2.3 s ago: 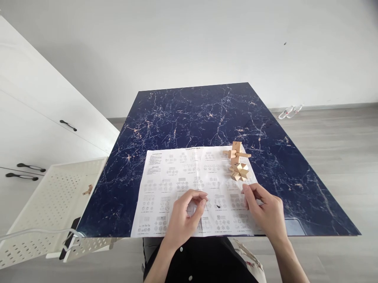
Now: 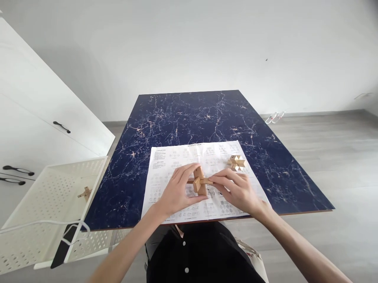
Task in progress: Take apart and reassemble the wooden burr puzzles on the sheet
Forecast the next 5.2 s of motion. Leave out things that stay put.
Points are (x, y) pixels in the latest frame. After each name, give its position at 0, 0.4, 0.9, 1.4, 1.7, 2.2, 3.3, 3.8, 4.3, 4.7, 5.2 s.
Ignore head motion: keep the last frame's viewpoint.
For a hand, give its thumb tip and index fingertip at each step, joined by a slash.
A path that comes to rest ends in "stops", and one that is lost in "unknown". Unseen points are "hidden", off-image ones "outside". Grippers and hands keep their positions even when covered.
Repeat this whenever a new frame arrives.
flat wooden puzzle piece with side notch: (200, 182) (193, 188) (194, 188) (194, 189) (194, 190) (194, 190) (196, 189) (195, 187) (198, 190) (196, 186) (196, 187)
flat wooden puzzle piece with closed slot: (197, 185) (190, 189) (190, 188) (192, 186) (193, 186) (194, 185) (191, 181) (193, 181) (193, 181) (195, 180) (197, 181)
flat notched wooden puzzle bar: (204, 182) (198, 187) (198, 186) (198, 186) (197, 188) (196, 187) (189, 187) (189, 187) stops
left hand: (208, 199)/(201, 164) (199, 201)/(197, 171) (199, 200)/(197, 171) (198, 202)/(197, 172) (198, 205)/(197, 174) (198, 205)/(197, 176) (198, 199)/(197, 171) stops
right hand: (214, 182)/(209, 180) (207, 187)/(202, 187) (207, 187)/(203, 186) (208, 187)/(205, 185) (206, 187)/(203, 186) (206, 188)/(203, 187) (196, 181)/(192, 181) (198, 181)/(195, 182) (197, 182)/(194, 183) (204, 182)/(201, 175) (202, 182)/(205, 185)

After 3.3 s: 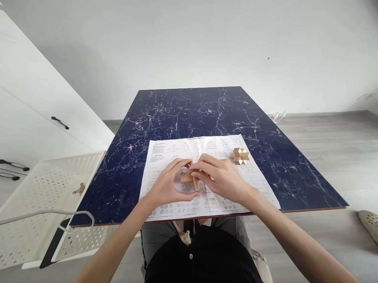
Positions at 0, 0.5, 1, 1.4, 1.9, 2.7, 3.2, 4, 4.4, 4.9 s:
flat wooden puzzle piece with side notch: (196, 182) (194, 179) (197, 184) (196, 180) (196, 182) (196, 183) (194, 182) (196, 185) (195, 186) (181, 169)
flat wooden puzzle piece with closed slot: (190, 173) (192, 173) (192, 173) (194, 172) (196, 173) (195, 174) (187, 179) (196, 176) stops
flat notched wooden puzzle bar: (187, 178) (187, 178) (189, 179) (189, 177) (191, 178) (189, 179) (198, 176) (190, 179) (189, 179) (200, 180)
left hand: (198, 193)/(197, 162) (197, 193)/(195, 164) (199, 193)/(197, 164) (198, 192)/(196, 162) (197, 194)/(198, 163) (197, 195)/(196, 163) (196, 192)/(198, 161) (198, 196)/(197, 163) (197, 196)/(196, 164) (188, 182)/(176, 146)
right hand: (196, 171)/(191, 172) (198, 171)/(195, 173) (196, 172)/(192, 174) (204, 174)/(201, 167) (202, 173)/(206, 177) (200, 174)/(204, 178) (202, 177)/(199, 177) (205, 180)/(204, 182) stops

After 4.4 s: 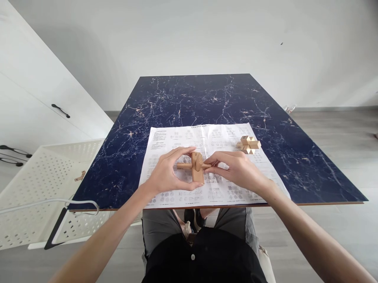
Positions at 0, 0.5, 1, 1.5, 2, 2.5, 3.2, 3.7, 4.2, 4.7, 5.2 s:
flat wooden puzzle piece with side notch: (198, 170) (182, 144) (163, 143) stops
flat wooden puzzle piece with closed slot: (198, 163) (198, 165) (192, 140) (184, 140) (182, 143) (177, 145) (169, 139) (169, 141) stops
flat notched wooden puzzle bar: (190, 166) (202, 167) (185, 139) (178, 137) (180, 142) (183, 144) (186, 135) (182, 139) stops
pale wooden six-piece burr puzzle: (249, 145) (249, 145) (249, 145) (249, 145) (249, 145) (249, 145) (249, 145) (249, 145) (249, 145) (241, 140) (191, 133)
left hand: (199, 184)/(199, 149) (190, 167)/(177, 125) (170, 153)/(158, 127) (179, 160)/(173, 119) (184, 159)/(189, 129) (181, 162)/(183, 133) (175, 152)/(172, 128) (176, 151)/(174, 134) (176, 152)/(176, 124) (176, 151)/(176, 123) (178, 154)/(176, 120)
right hand: (207, 169)/(207, 169) (207, 169)/(209, 171) (196, 144)/(203, 144) (188, 142)/(193, 143) (189, 142)/(193, 144) (189, 143)/(194, 146) (192, 135)/(198, 139) (190, 142)/(192, 143) (235, 140)/(231, 131) (232, 145)/(233, 133) (188, 147)/(186, 121)

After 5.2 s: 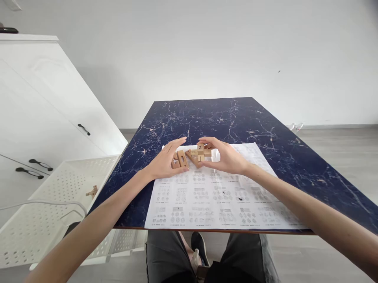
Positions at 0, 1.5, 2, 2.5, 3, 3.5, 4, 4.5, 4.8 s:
pale wooden six-piece burr puzzle: (204, 153) (189, 158) (189, 159) (189, 159) (190, 161) (189, 161) (189, 152) (187, 149) (192, 152)
left hand: (190, 170)/(188, 139) (194, 169)/(197, 151) (193, 172)/(191, 147) (192, 168)/(193, 151) (192, 170)/(195, 152) (190, 166)/(196, 152) (179, 144)/(183, 153) (183, 147)/(187, 142) (188, 153)/(193, 144)
right hand: (200, 164)/(198, 141) (192, 172)/(191, 152) (197, 164)/(196, 162) (198, 162)/(196, 160) (198, 164)/(196, 162) (194, 167)/(193, 162) (200, 156)/(199, 156) (196, 158)/(200, 154) (196, 162)/(197, 161)

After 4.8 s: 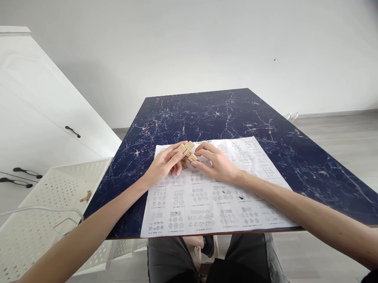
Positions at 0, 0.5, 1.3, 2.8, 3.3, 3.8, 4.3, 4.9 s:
pale wooden six-piece burr puzzle: (187, 152) (188, 160) (187, 155) (185, 158) stops
left hand: (183, 153)/(188, 143) (181, 167)/(195, 147) (176, 150)/(170, 139) (160, 150)/(162, 147) stops
right hand: (193, 163)/(194, 162) (193, 164)/(192, 164) (197, 153)/(202, 157) (202, 157)/(202, 161) stops

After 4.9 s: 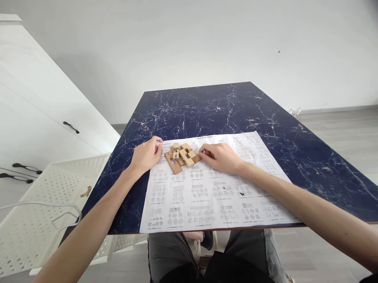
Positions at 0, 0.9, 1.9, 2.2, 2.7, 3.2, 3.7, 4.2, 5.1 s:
flat wooden puzzle piece with closed slot: (174, 164) (174, 164) (174, 164) (174, 164) (174, 164) (174, 164) (176, 165) (172, 159) (173, 143)
flat notched wooden puzzle bar: (196, 158) (196, 158) (196, 158) (196, 158) (196, 158) (196, 158) (196, 158) (197, 156) (194, 145)
left hand: (160, 146)/(162, 143) (160, 146)/(162, 143) (160, 145)/(162, 143) (167, 143)/(168, 142) (182, 161)/(178, 141) (184, 160)/(179, 140) (187, 172)/(179, 133) (184, 162)/(177, 133) (180, 155)/(171, 129)
right hand: (201, 154)/(201, 157) (201, 154)/(201, 157) (201, 154)/(201, 157) (200, 154)/(201, 157) (198, 156)/(198, 153) (195, 171)/(191, 161) (194, 167)/(192, 151) (197, 162)/(193, 149) (204, 150)/(202, 142)

